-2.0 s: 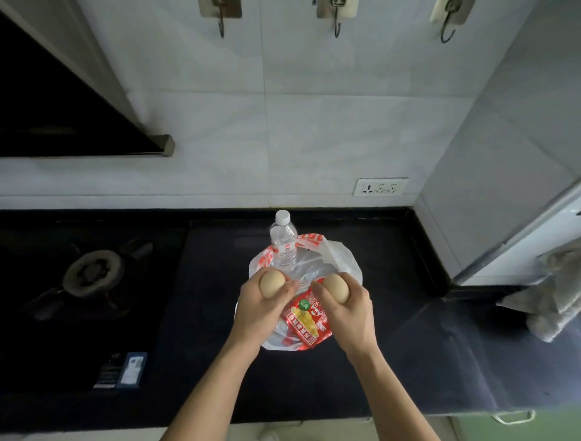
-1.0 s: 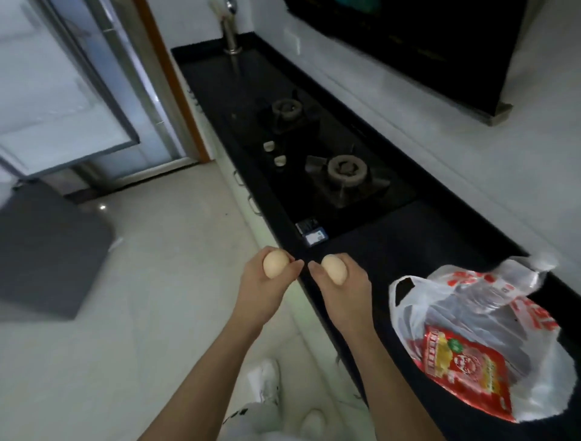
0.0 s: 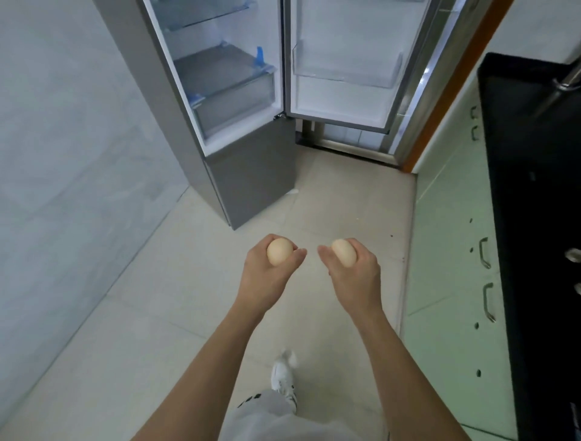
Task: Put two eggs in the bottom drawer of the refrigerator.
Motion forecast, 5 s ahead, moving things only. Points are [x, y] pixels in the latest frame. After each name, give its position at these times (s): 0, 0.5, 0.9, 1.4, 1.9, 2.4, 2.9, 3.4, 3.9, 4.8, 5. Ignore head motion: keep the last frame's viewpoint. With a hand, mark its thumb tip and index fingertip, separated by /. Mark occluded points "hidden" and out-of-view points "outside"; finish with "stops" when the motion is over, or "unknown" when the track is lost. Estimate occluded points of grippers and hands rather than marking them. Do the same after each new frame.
light brown egg: [280, 251] [246, 182] [246, 138] [260, 87] [239, 67] [214, 47] [214, 51] [217, 71] [219, 82] stops
light brown egg: [344, 253] [303, 183] [294, 131] [302, 80] [273, 60] [249, 35] [245, 30] [243, 52] [234, 72] [235, 77] [235, 77]
left hand: [304, 250]/[294, 254] [263, 177]/[258, 182] [261, 131]/[256, 136] [273, 80]/[268, 85] [249, 62]/[245, 64] [223, 40]/[220, 44] [223, 43]/[219, 47] [224, 67]/[219, 66] [226, 78]/[215, 80] [230, 81]/[218, 84] [228, 76]/[216, 83]
right hand: [320, 245]/[333, 261] [285, 182]/[294, 192] [280, 133]/[288, 141] [289, 85]/[296, 91] [262, 68]/[270, 71] [239, 43]/[245, 44] [235, 39]/[240, 36] [235, 57]/[238, 60] [228, 78]/[233, 72] [230, 87]/[237, 79] [230, 85]/[237, 78]

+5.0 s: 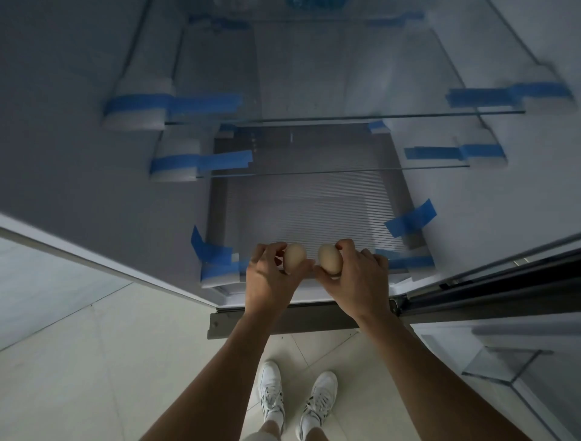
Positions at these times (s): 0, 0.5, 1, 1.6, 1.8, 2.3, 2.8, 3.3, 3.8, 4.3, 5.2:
light brown egg: [294, 257] [288, 258] [288, 258] [288, 258] [288, 258] [288, 258] [288, 258] [288, 258] [288, 255] [289, 253] [297, 331]
light brown egg: [330, 259] [338, 255] [338, 255] [338, 255] [338, 255] [338, 255] [338, 255] [338, 255] [338, 251] [336, 251] [341, 335]
left hand: [313, 263]/[288, 248] [265, 260]/[262, 239] [275, 268]/[278, 238] [276, 269]/[280, 239] [276, 270]/[279, 238] [275, 269]/[275, 239] [275, 270]/[275, 241] [273, 268]/[273, 241] [304, 261]/[280, 236] [302, 263]/[288, 250] [310, 347]/[296, 325]
right hand: [311, 268]/[338, 253] [363, 281]/[368, 277] [346, 292]/[325, 294] [345, 292]/[319, 288] [347, 312]/[323, 305] [355, 381]/[326, 367] [355, 404]/[329, 388] outside [318, 253]/[343, 225] [320, 253]/[340, 242] [323, 332]/[337, 327]

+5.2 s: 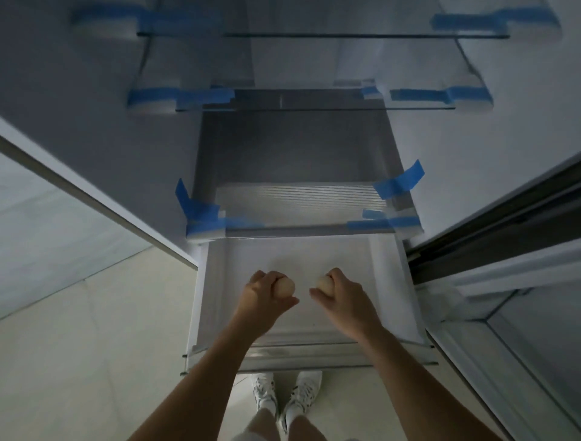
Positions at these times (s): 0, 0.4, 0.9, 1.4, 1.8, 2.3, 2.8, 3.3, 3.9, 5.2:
light brown egg: [283, 287] [278, 277] [278, 274] [280, 275] [289, 285] [289, 285] [289, 285] [289, 285] [289, 285] hidden
light brown egg: [326, 286] [315, 272] [310, 271] [311, 273] [310, 282] stops
clear plastic refrigerator drawer: [304, 291] [304, 291] [304, 291] [304, 291] [304, 291] [304, 291] [304, 291] [300, 269] [300, 202] [310, 211]
left hand: [296, 304]/[283, 283] [288, 287]/[274, 271] [289, 280]/[273, 274] [294, 283]/[273, 272] [294, 287]/[272, 269] [280, 337]/[267, 300] [283, 374]/[272, 320] [284, 338]/[276, 288] [278, 265]/[273, 217] [282, 224]/[276, 175]
right hand: [309, 289]/[324, 285] [302, 278]/[320, 272] [299, 279]/[322, 268] [296, 287]/[321, 273] [298, 288]/[323, 270] [318, 320]/[333, 288] [315, 371]/[338, 328] [319, 333]/[339, 286] [315, 268]/[332, 220] [309, 216]/[316, 167]

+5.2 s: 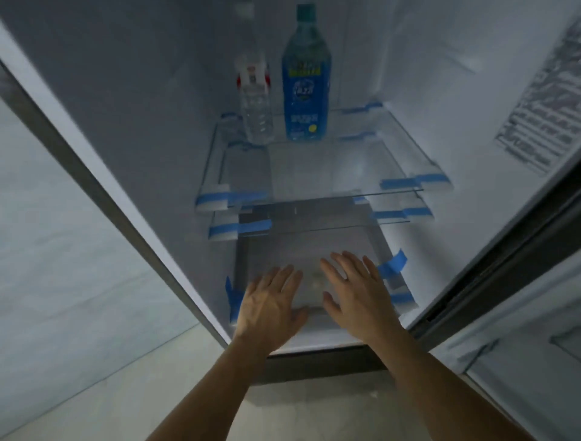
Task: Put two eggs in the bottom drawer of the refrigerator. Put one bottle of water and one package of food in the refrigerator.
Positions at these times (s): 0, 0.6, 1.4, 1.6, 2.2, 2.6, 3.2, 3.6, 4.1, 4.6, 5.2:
left hand: [307, 307]/[299, 272] [336, 281]/[322, 239] [454, 358]/[465, 315] outside/[555, 426] unknown
right hand: [325, 300]/[326, 264] [354, 279]/[360, 242] [467, 364]/[506, 343] outside unknown

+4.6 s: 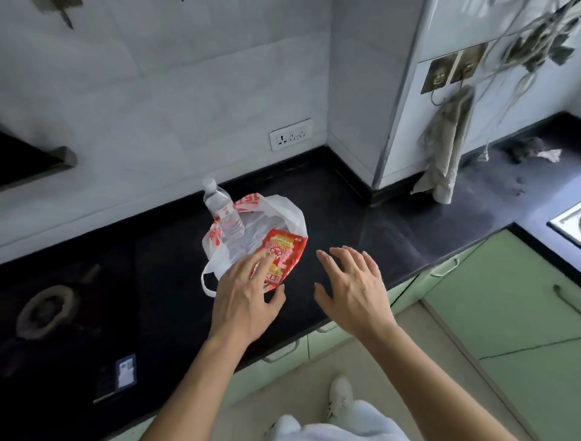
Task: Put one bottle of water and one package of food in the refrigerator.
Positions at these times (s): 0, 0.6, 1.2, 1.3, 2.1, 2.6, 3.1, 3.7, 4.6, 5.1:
clear water bottle with white cap and red label: [223, 211] [223, 211] [223, 211] [223, 211] [222, 212] [215, 209] [209, 209] [163, 288] hidden hidden
red food packet: [279, 256] [279, 256] [279, 256] [279, 256] [268, 250] [284, 240] [274, 226] [239, 258] outside hidden
left hand: [281, 290]/[269, 258] [254, 266]/[237, 244] [226, 246]/[214, 232] [227, 234]/[209, 221] [238, 219]/[228, 214] [234, 214]/[225, 206] [228, 214]/[216, 201] [197, 281]/[165, 272] outside unknown
right hand: [320, 289]/[326, 258] [300, 246]/[304, 232] [288, 258]/[293, 257] [286, 258]/[291, 256] [282, 241]/[279, 240] [289, 228]/[290, 232] [274, 214]/[276, 214] [231, 244]/[231, 238] outside unknown

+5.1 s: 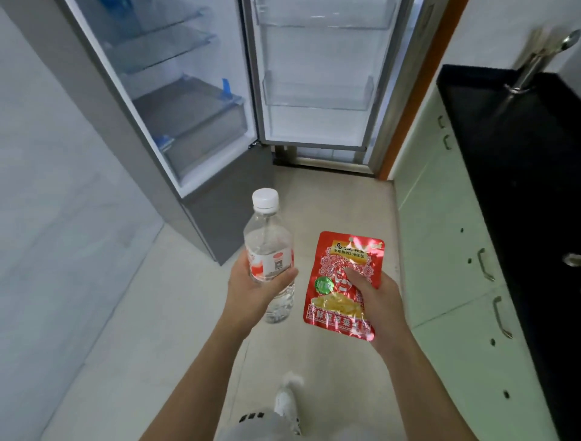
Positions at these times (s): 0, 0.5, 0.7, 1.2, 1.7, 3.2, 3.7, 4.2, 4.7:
clear water bottle with white cap and red label: [271, 258] [222, 191] [224, 158] [230, 107] [191, 88] outside outside outside outside
red food packet: [344, 286] [291, 217] [282, 183] [273, 126] [233, 107] [190, 12] [194, 16] stops
left hand: [296, 269]/[279, 250] [246, 202]/[230, 191] [244, 169]/[227, 160] [246, 116]/[230, 113] [206, 91]/[189, 97] outside outside outside outside
right hand: [344, 271]/[346, 267] [289, 204]/[292, 203] [280, 170]/[282, 171] [270, 115]/[271, 118] [229, 100]/[230, 101] outside/[186, 4] [189, 5]/[191, 8] [191, 8]/[193, 11] [191, 10]/[192, 15]

